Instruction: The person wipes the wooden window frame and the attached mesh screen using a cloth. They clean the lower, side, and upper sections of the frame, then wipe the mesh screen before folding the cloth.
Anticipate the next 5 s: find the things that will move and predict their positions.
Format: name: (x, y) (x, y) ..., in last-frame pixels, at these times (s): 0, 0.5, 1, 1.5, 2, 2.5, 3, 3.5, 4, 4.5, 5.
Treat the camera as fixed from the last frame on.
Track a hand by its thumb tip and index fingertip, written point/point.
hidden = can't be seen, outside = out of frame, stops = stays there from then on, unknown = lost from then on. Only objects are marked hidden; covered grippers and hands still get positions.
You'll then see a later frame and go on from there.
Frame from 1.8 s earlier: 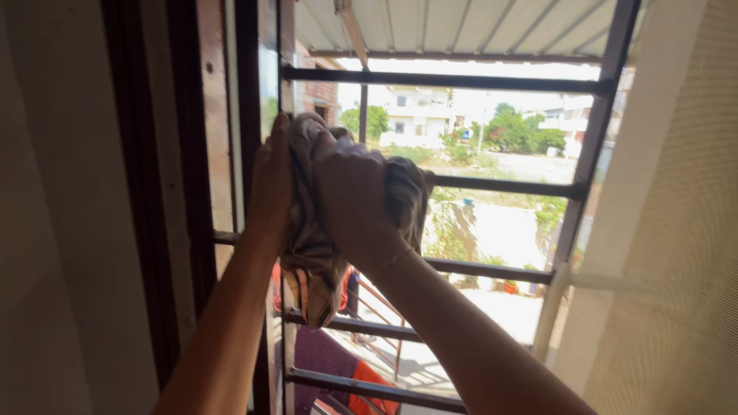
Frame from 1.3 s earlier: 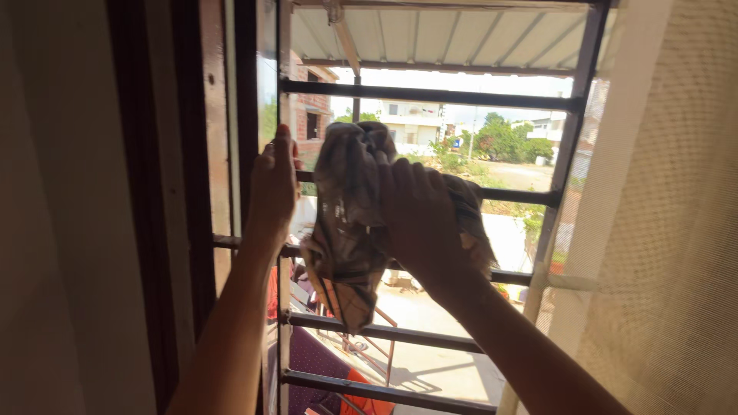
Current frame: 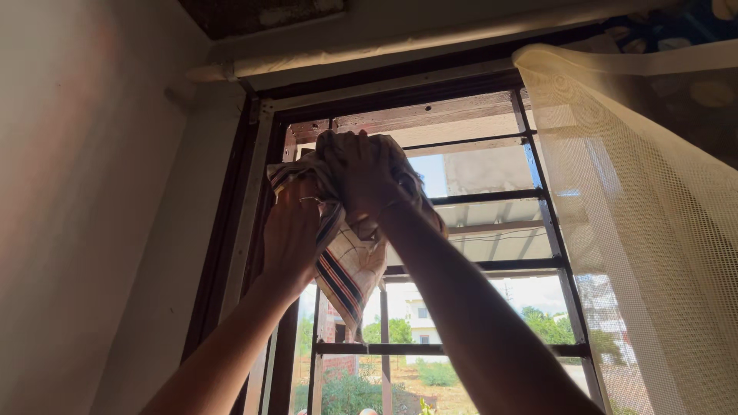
checked cleaning cloth: (352, 219) (457, 153) (371, 170) (487, 199) (391, 184) (508, 197) (626, 381) outside outside outside outside
beige mesh window screen: (640, 231) (640, 231) (640, 231) (640, 231) (640, 231) (640, 231) (640, 231) (640, 231) (640, 231) outside outside
left hand: (330, 227)/(306, 180) (371, 214)/(357, 171) (366, 216)/(354, 188) (368, 215)/(357, 193) (324, 228)/(328, 263) (343, 242)/(341, 260) outside outside outside outside outside
right hand: (346, 216)/(328, 146) (448, 127)/(456, 122) (371, 174)/(352, 146) (465, 206)/(467, 206) (348, 202)/(343, 173) (521, 211)/(517, 169) (614, 413)/(658, 374) outside outside outside outside

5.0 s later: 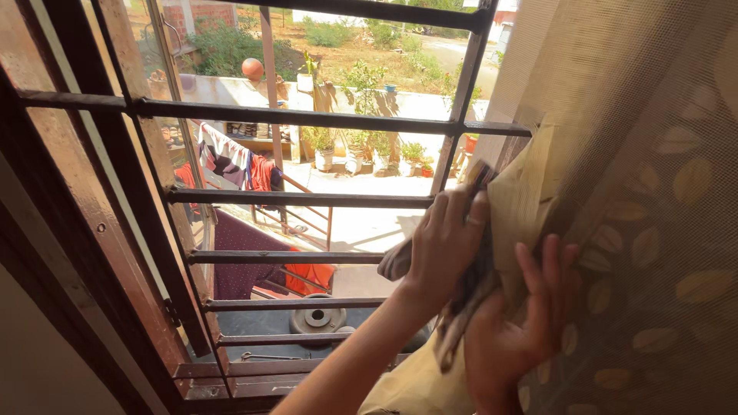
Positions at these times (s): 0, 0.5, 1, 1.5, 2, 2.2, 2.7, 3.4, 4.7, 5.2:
checked cleaning cloth: (475, 265) (421, 238) (433, 260) (442, 276) hidden hidden hidden (343, 133) (439, 33) outside
beige mesh window screen: (611, 219) (595, 241) (589, 274) (581, 291) (557, 292) (546, 284) (549, 264) (548, 213) outside (661, 33)
left hand: (479, 211)/(483, 193) (490, 187)/(484, 159) (471, 240)/(462, 229) (457, 205)/(457, 199) (419, 314)/(410, 291) (387, 326)/(378, 293) (421, 363)/(421, 326) (301, 122)/(297, 82) outside outside
right hand: (513, 290)/(521, 258) (408, 322)/(416, 295) (399, 370)/(418, 328) (424, 357)/(442, 315) (409, 337)/(413, 302) (400, 319)/(396, 291) (408, 366)/(406, 347) (322, 232)/(345, 182) outside (538, 3)/outside

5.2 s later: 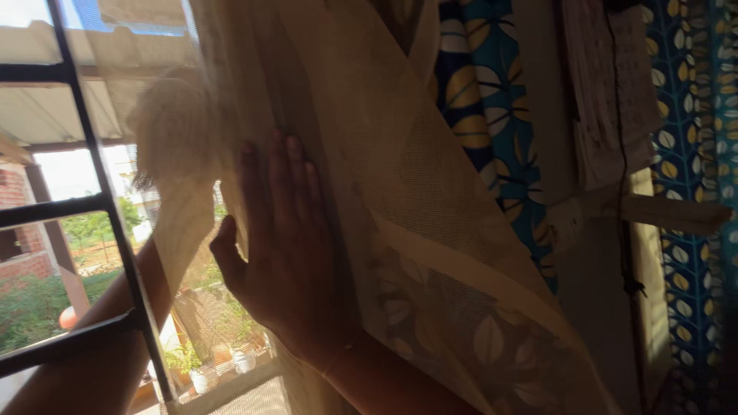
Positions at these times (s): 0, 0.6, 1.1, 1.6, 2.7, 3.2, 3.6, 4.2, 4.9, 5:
checked cleaning cloth: (175, 129) (199, 190) (246, 313) (282, 404) outside hidden hidden hidden hidden outside
beige mesh window screen: (346, 207) (376, 242) (397, 260) (399, 272) (396, 321) (396, 321) outside outside outside outside
left hand: (242, 164)/(212, 152) (193, 222)/(180, 215) (190, 290)/(191, 286) (271, 366)/(279, 354) outside unknown
right hand: (230, 226)/(253, 149) (220, 221)/(249, 139) (242, 216)/(268, 132) (246, 216)/(266, 136) outside outside unknown

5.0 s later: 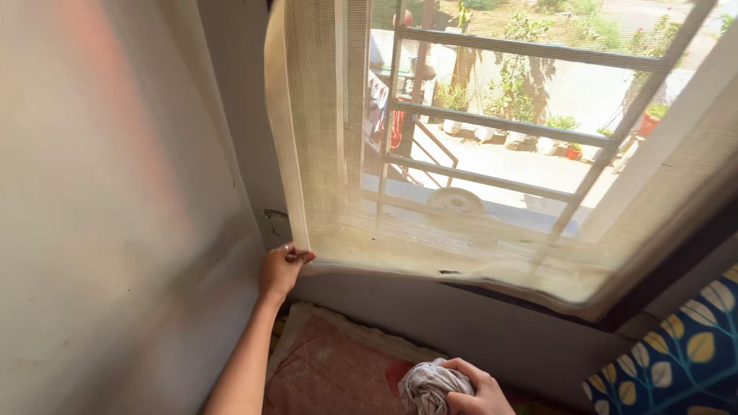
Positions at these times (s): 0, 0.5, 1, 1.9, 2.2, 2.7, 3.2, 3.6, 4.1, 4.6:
checked cleaning cloth: (431, 387) (394, 299) (366, 328) (366, 328) (366, 301) (400, 295) (593, 361) outside (653, 333) outside
beige mesh window screen: (461, 150) (462, 165) (429, 167) (442, 201) (445, 205) (468, 204) stops
left hand: (315, 253)/(310, 253) (314, 217)/(305, 214) (300, 255)/(296, 249) (322, 249)/(310, 245) (328, 250)/(308, 251) (332, 261)/(317, 268) (525, 362)/(536, 349) (636, 341)/(651, 304) (631, 338)/(658, 294) outside
right hand: (453, 398)/(439, 371) (384, 319)/(386, 288) (364, 341)/(363, 309) (363, 340)/(367, 316) (351, 316)/(348, 293) (394, 314)/(390, 297) (592, 385)/(592, 370) outside (624, 349)/(640, 340) outside

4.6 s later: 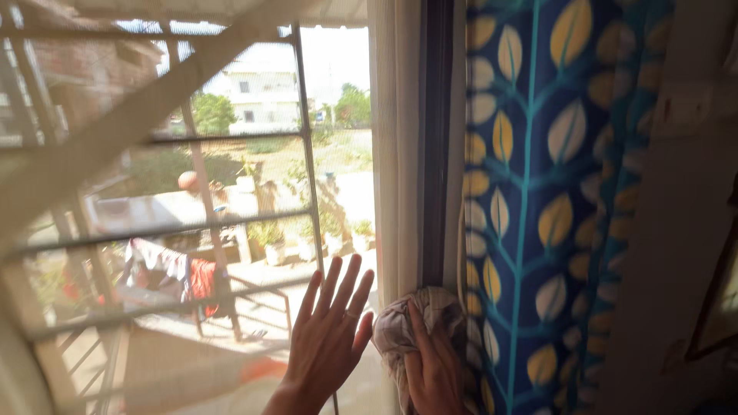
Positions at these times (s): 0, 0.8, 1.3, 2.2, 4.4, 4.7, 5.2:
checked cleaning cloth: (419, 329) (418, 92) outside outside outside outside outside
beige mesh window screen: (208, 207) (208, 207) (208, 207) outside hidden outside outside
left hand: (371, 315)/(368, 268) (390, 136)/(375, 78) (333, 12)/outside outside unknown
right hand: (417, 347)/(416, 303) (423, 48)/(417, 11) outside outside outside outside outside

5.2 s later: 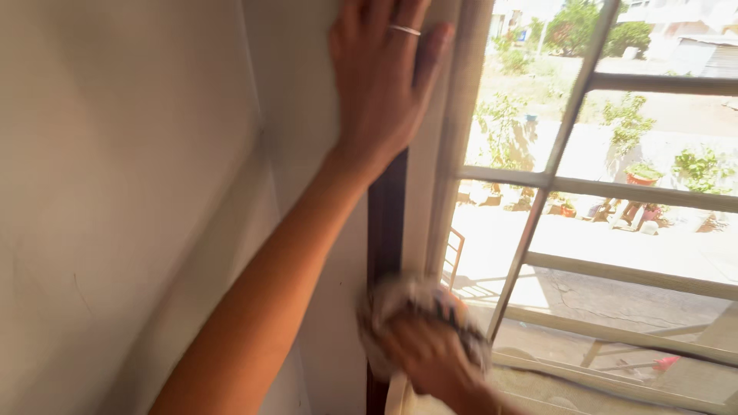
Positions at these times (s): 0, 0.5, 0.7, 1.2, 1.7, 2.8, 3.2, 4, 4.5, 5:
checked cleaning cloth: (421, 323) (424, 294) (425, 281) outside outside outside outside outside (359, 406) (356, 389)
beige mesh window screen: (582, 207) (569, 263) (569, 263) (534, 292) (523, 286) (504, 268) (493, 257) (500, 270) (506, 282) (509, 271)
left hand: (441, 22)/outside (325, 71)/(314, 38) (339, 202)/(342, 188) (381, 350)/(366, 329) (376, 349)/(367, 353) (354, 362)/(346, 361) (358, 340)/(345, 333) (350, 308)/(344, 307) (347, 302)/(339, 299) (358, 261)/(344, 261)

